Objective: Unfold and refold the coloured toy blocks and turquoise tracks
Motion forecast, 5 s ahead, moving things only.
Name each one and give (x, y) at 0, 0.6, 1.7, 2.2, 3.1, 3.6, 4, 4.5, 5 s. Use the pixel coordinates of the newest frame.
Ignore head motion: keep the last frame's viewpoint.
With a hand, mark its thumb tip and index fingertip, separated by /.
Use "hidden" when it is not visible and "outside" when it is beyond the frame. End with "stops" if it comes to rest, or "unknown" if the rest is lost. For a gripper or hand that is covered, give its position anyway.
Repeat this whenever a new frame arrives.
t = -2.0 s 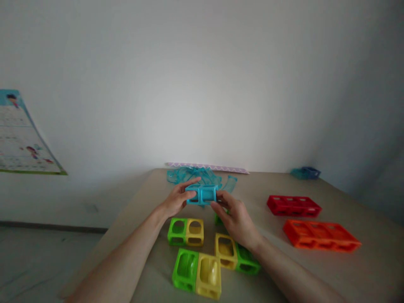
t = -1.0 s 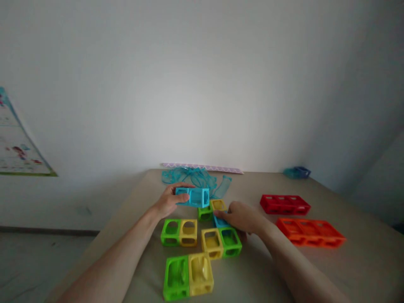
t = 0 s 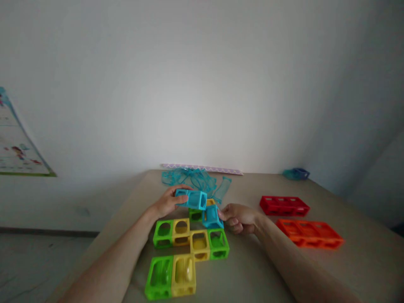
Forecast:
blue double block: (191, 199) (190, 200) (191, 197) (192, 199) (288, 246) (317, 256) stops
blue cube block: (212, 217) (215, 215) (213, 195) (215, 200) (337, 255) (362, 265) stops
left hand: (188, 198)/(191, 191) (187, 199)/(190, 192) (190, 198)/(192, 189) (192, 199)/(193, 193) (170, 179)/(178, 174) (169, 180)/(177, 176) (172, 182)/(178, 177) (171, 182)/(178, 177) (177, 184)/(182, 186)
right hand: (217, 214)/(228, 219) (222, 210)/(234, 217) (211, 198)/(213, 182) (207, 205)/(212, 189) (315, 258)/(305, 229) (347, 273)/(331, 235) (300, 240)/(288, 216) (299, 241)/(286, 217) (266, 242)/(253, 220)

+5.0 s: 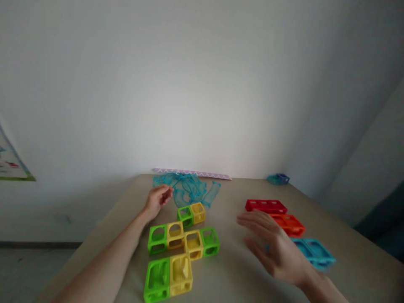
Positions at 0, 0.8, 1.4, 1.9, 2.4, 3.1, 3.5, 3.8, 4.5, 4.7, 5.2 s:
green cube block: (185, 216) (189, 214) (188, 205) (184, 199) (180, 198) (173, 189) (172, 189) (171, 187) (164, 183) (168, 185) (169, 182)
yellow cube block: (198, 213) (201, 213) (200, 212) (196, 206) (201, 199) (195, 214) stops
green cube block: (158, 239) (158, 239) (158, 239) (158, 239) (158, 239) (158, 239) (155, 229) (157, 228) (174, 194) stops
yellow cube block: (175, 235) (175, 235) (175, 235) (175, 235) (175, 235) (175, 235) (177, 228) (179, 222) (182, 209) (184, 207) (181, 211)
left hand: (169, 188)/(173, 190) (179, 214)/(182, 209) (180, 212)/(186, 194) (178, 207)/(183, 195) (177, 202)/(179, 199) (171, 191)/(174, 187) (171, 188)/(172, 187) (170, 185)/(170, 184) (161, 181)/(165, 179) (168, 189)/(168, 179) (167, 186)/(170, 179)
right hand: (247, 240)/(236, 221) (192, 218)/(191, 209) (195, 201)/(192, 200) (195, 203)/(189, 201) (204, 191)/(197, 199) (190, 214)/(192, 200) (155, 241)/(162, 223) (157, 228)/(164, 222) (175, 197)/(182, 188) (174, 199)/(185, 190) (179, 197)/(180, 189)

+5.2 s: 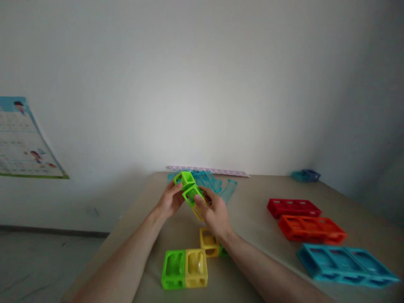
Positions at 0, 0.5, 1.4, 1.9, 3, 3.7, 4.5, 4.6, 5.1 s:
green cube block: (185, 180) (189, 182) (187, 181) (194, 182) (177, 184) (180, 191) (181, 213) (180, 215) (178, 221)
green cube block: (193, 195) (195, 195) (194, 195) (199, 197) (176, 171) (184, 177) (189, 193) (187, 195) (185, 202)
yellow cube block: (199, 210) (203, 203) (208, 199) (212, 197) (193, 215) (191, 228) stops
green cube block: (174, 269) (174, 269) (174, 269) (174, 269) (174, 269) (177, 257) (197, 199) (196, 201) (199, 209)
yellow cube block: (196, 268) (196, 268) (196, 268) (196, 268) (196, 268) (194, 257) (208, 215) stops
left hand: (184, 184)/(185, 177) (191, 187)/(188, 177) (187, 189)/(187, 178) (192, 189)/(189, 176) (173, 178)/(180, 174) (179, 179)/(187, 180) (187, 194)/(198, 196) (186, 196)/(197, 196) (184, 203)/(195, 195)
right hand: (196, 195)/(196, 187) (194, 204)/(200, 186) (207, 185)/(210, 185) (204, 192)/(212, 185) (189, 213)/(189, 211) (174, 268)/(180, 254) (205, 191)/(201, 195) (202, 194)/(200, 196) (199, 201)/(199, 190)

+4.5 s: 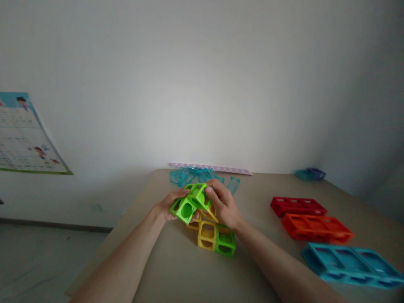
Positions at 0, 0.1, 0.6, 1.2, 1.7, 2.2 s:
green cube block: (183, 210) (182, 212) (180, 218) (174, 189) (170, 201) (165, 229)
green cube block: (191, 190) (189, 192) (187, 198) hidden hidden (182, 203)
green cube block: (199, 196) (198, 198) (201, 206) (176, 168) (177, 180) (181, 224)
yellow cube block: (211, 212) (211, 213) (213, 212) (181, 245) stops
left hand: (189, 191)/(200, 193) (188, 193)/(199, 193) (186, 200)/(197, 192) (169, 173)/(175, 171) (170, 185)/(183, 179) (173, 212)/(189, 206)
right hand: (207, 188)/(203, 192) (205, 191)/(202, 193) (201, 198)/(201, 187) (169, 274)/(169, 234) (211, 247)/(215, 231) (219, 240)/(222, 242)

